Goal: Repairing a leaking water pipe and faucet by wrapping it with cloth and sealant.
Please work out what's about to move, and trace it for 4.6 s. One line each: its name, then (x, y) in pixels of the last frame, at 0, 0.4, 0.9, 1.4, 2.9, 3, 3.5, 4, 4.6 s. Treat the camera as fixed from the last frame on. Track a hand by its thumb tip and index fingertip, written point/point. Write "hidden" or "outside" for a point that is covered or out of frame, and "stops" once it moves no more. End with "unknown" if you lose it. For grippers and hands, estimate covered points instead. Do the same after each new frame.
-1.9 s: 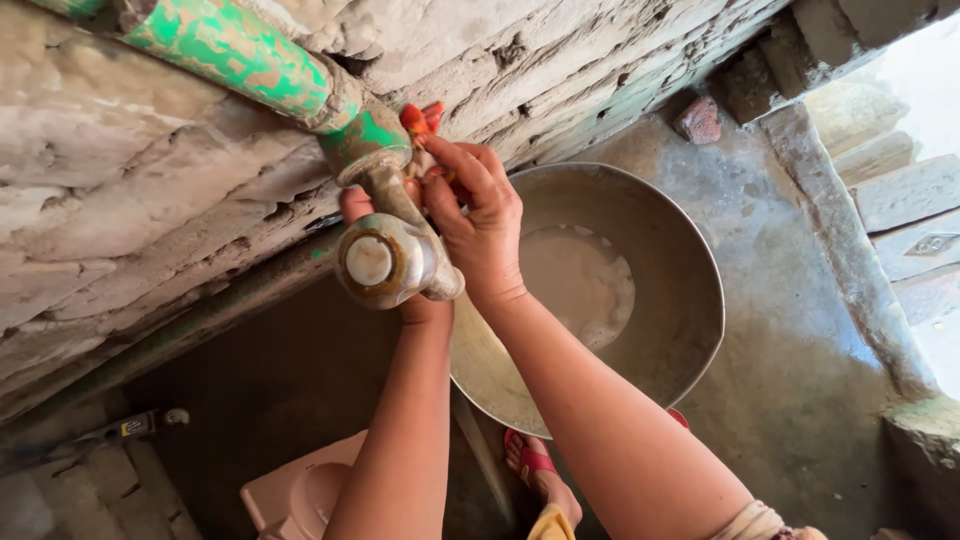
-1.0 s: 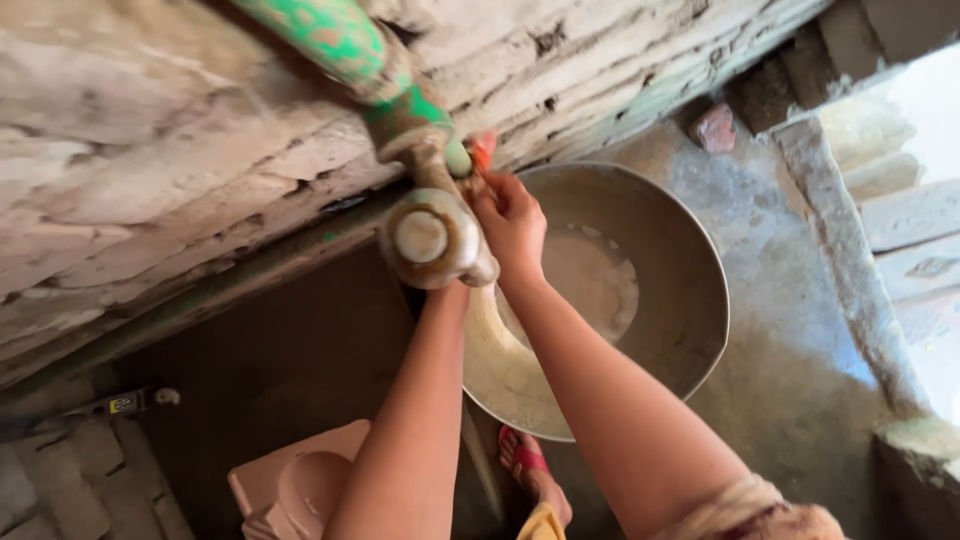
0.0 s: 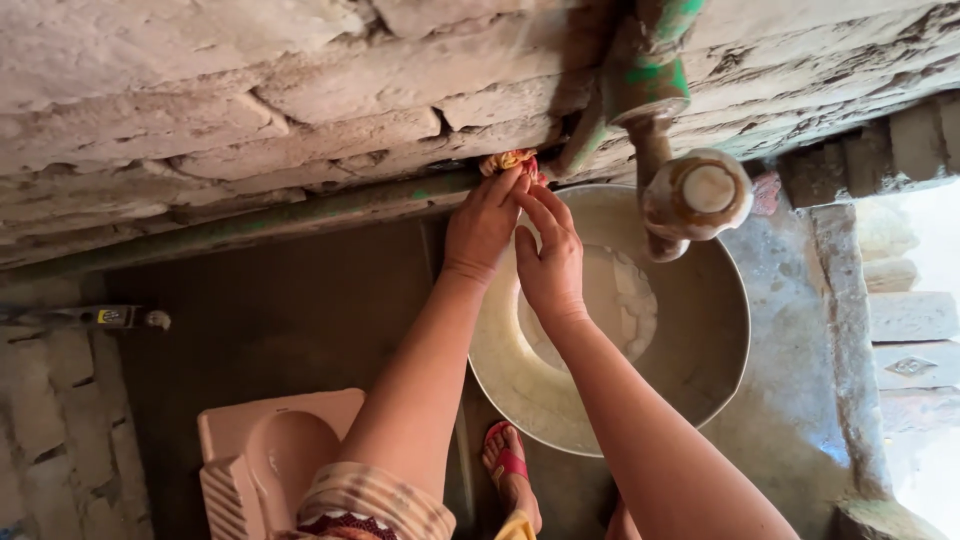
orange and red patterned cloth rag: (513, 164) (478, 174) (515, 200) (532, 167) (580, 99) (577, 101) (574, 102) (578, 118) (608, 72)
left hand: (513, 201)/(523, 174) (470, 206)/(482, 177) (513, 218)/(515, 187) (522, 194)/(510, 137) (634, 109)/(569, 71) (631, 113)/(567, 77) (627, 111)/(565, 78) (608, 79)/(577, 70) (579, 58)/outside
right hand: (524, 232)/(520, 193) (531, 245)/(525, 216) (574, 242)/(579, 215) (654, 220)/(650, 203) (672, 74)/(662, 76) (671, 73)/(663, 82) (667, 82)/(649, 94) (714, 125)/(691, 110) (674, 82)/(669, 54)

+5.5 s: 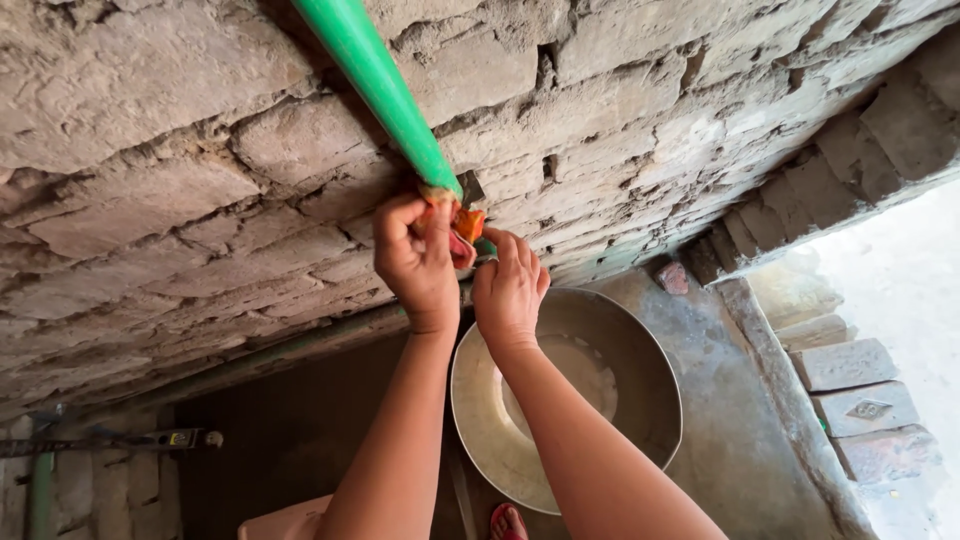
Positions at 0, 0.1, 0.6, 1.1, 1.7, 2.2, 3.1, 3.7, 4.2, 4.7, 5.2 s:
orange and red patterned cloth rag: (458, 225) (446, 210) (440, 223) (443, 226) (440, 233) (413, 171) (411, 172) (428, 203) (430, 226) (439, 294) (444, 244)
left hand: (444, 202)/(433, 209) (429, 182)/(417, 187) (409, 196)/(389, 183) (420, 184)/(414, 169) (410, 190)/(412, 177) (394, 184)/(353, 131) (472, 183)/(427, 158) (462, 221)/(442, 191) (459, 248)/(442, 208) (426, 294)/(438, 260) (417, 246)/(406, 232)
right hand: (489, 262)/(487, 230) (489, 262)/(487, 230) (488, 264)/(489, 230) (486, 266)/(478, 239) (487, 267)/(477, 242) (489, 268)/(484, 240) (488, 249)/(537, 207) (486, 249)/(533, 207) (480, 247)/(519, 206) (462, 296)/(468, 264) (477, 229)/(485, 224)

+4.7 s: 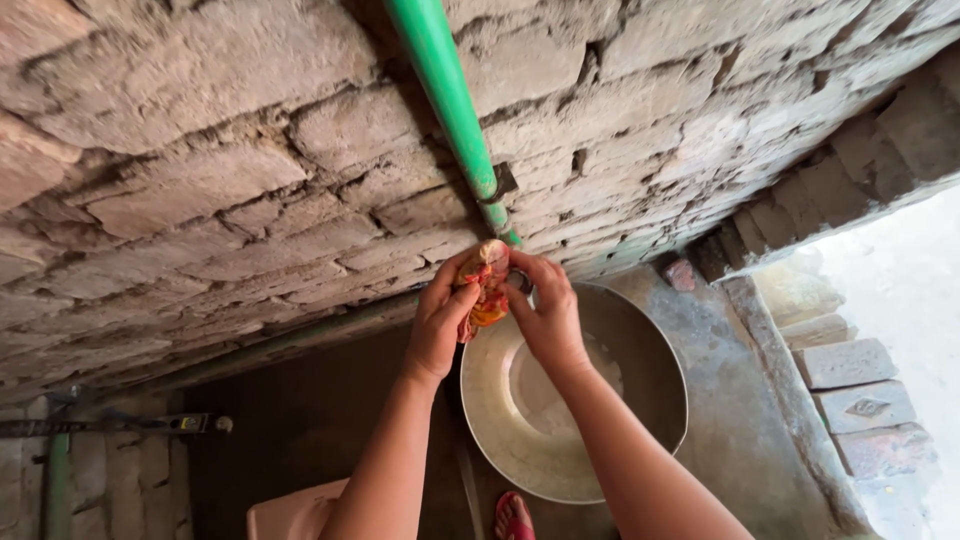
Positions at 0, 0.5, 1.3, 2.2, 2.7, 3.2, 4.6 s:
orange and red patterned cloth rag: (485, 282) (487, 233) (499, 223) (498, 225) (500, 234) (497, 225) (497, 249)
left hand: (475, 281)/(484, 248) (461, 234)/(449, 221) (486, 214)/(476, 214) (489, 211)/(478, 210) (489, 220)/(481, 220) (485, 209)/(477, 208) (486, 264)/(478, 247)
right hand: (505, 285)/(512, 254) (521, 219)/(529, 215) (503, 213)/(514, 202) (503, 214)/(513, 205) (503, 221)/(513, 213) (500, 209)/(514, 203) (522, 259)/(521, 220)

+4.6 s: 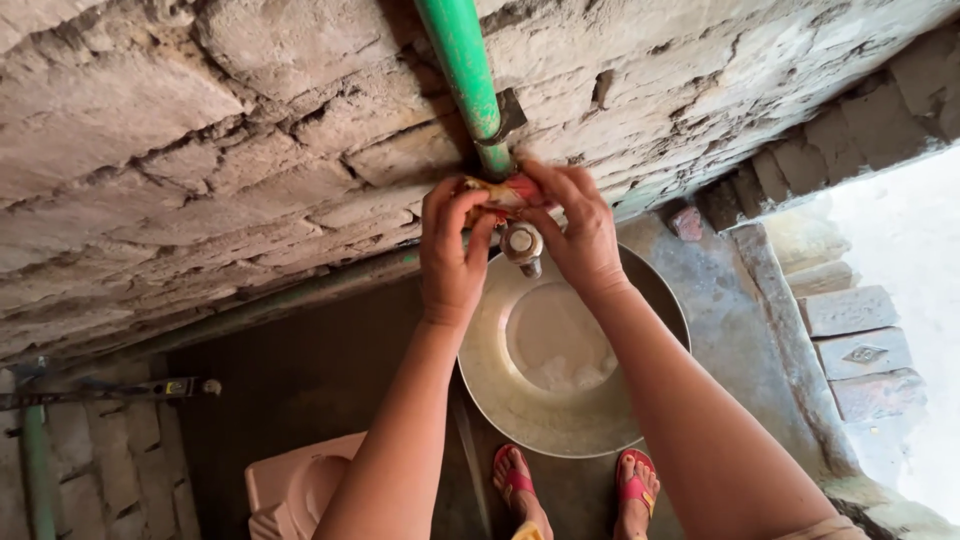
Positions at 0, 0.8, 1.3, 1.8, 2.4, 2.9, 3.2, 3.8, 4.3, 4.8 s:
left hand: (490, 214)/(479, 193) (499, 229)/(492, 221) (499, 232)/(497, 220) (504, 233)/(492, 224) (480, 191)/(472, 170) (488, 205)/(479, 198) stops
right hand: (532, 207)/(531, 159) (546, 215)/(548, 209) (542, 220)/(540, 220) (541, 222)/(540, 218) (549, 167)/(546, 160) (541, 181)/(549, 184) (538, 186)/(550, 186) (544, 187)/(549, 183) (554, 196)/(550, 190) (551, 195)/(545, 181)

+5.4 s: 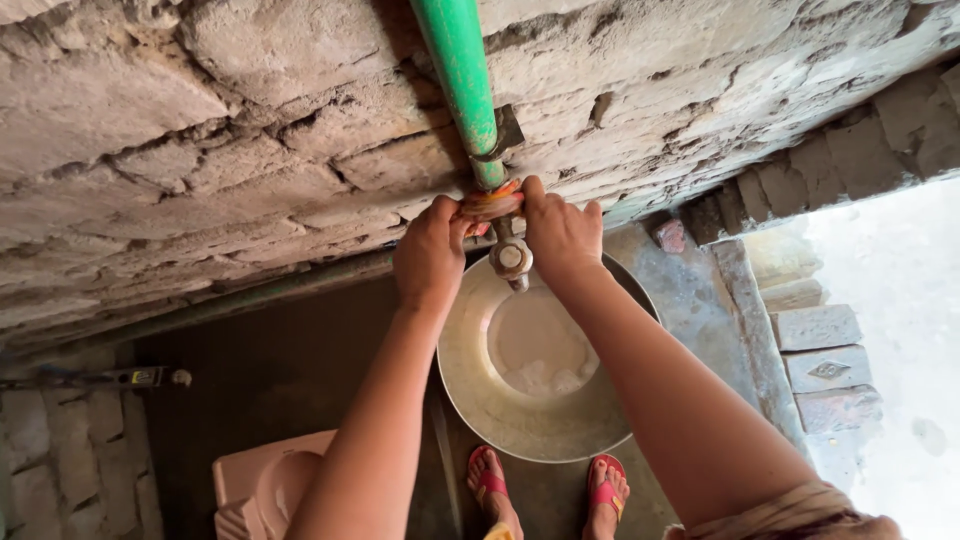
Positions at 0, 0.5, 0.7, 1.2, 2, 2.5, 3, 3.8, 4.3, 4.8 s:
orange and red patterned cloth rag: (490, 202) (494, 206) (492, 208) (499, 206) (500, 230) (492, 205) stops
left hand: (464, 217)/(453, 213) (465, 215)/(456, 213) (469, 217)/(456, 215) (463, 223)/(460, 215) (485, 266)/(470, 263) (441, 225)/(431, 205) (464, 231)/(445, 214) (473, 213)/(457, 206) (466, 211)/(464, 220) (458, 209)/(472, 227)
right hand: (537, 211)/(535, 202) (535, 225)/(540, 222) (532, 216)/(534, 210) (532, 215)/(530, 200) (543, 281)/(537, 269) (540, 236)/(542, 176) (529, 194)/(549, 173) (522, 188)/(522, 184) (521, 192)/(520, 193) (523, 179)/(519, 195)

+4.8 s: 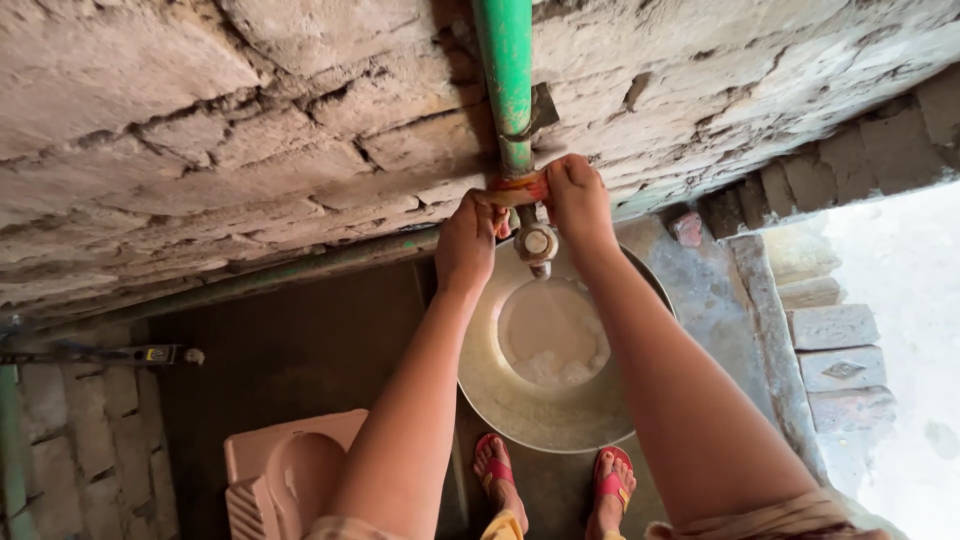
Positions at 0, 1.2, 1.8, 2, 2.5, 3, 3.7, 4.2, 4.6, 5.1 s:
orange and red patterned cloth rag: (518, 191) (519, 198) (516, 198) (518, 198) (523, 196) (520, 218) (638, 205) (569, 258) (518, 238) (493, 266)
left hand: (485, 193)/(497, 212) (488, 203)/(501, 219) (484, 192)/(496, 216) (487, 198)/(494, 217) (503, 198)/(494, 213) (499, 241)/(497, 254) (593, 232)/(599, 196) (542, 265)/(531, 214) (533, 265)/(516, 244) (518, 254)/(514, 246)
right hand: (552, 164)/(546, 180) (559, 170)/(559, 188) (556, 176)/(560, 198) (557, 172)/(562, 192) (557, 184)/(561, 203) (559, 250)/(556, 262) (673, 218)/(643, 211) (587, 267)/(602, 213) (536, 220)/(541, 189) (510, 246)/(521, 189)

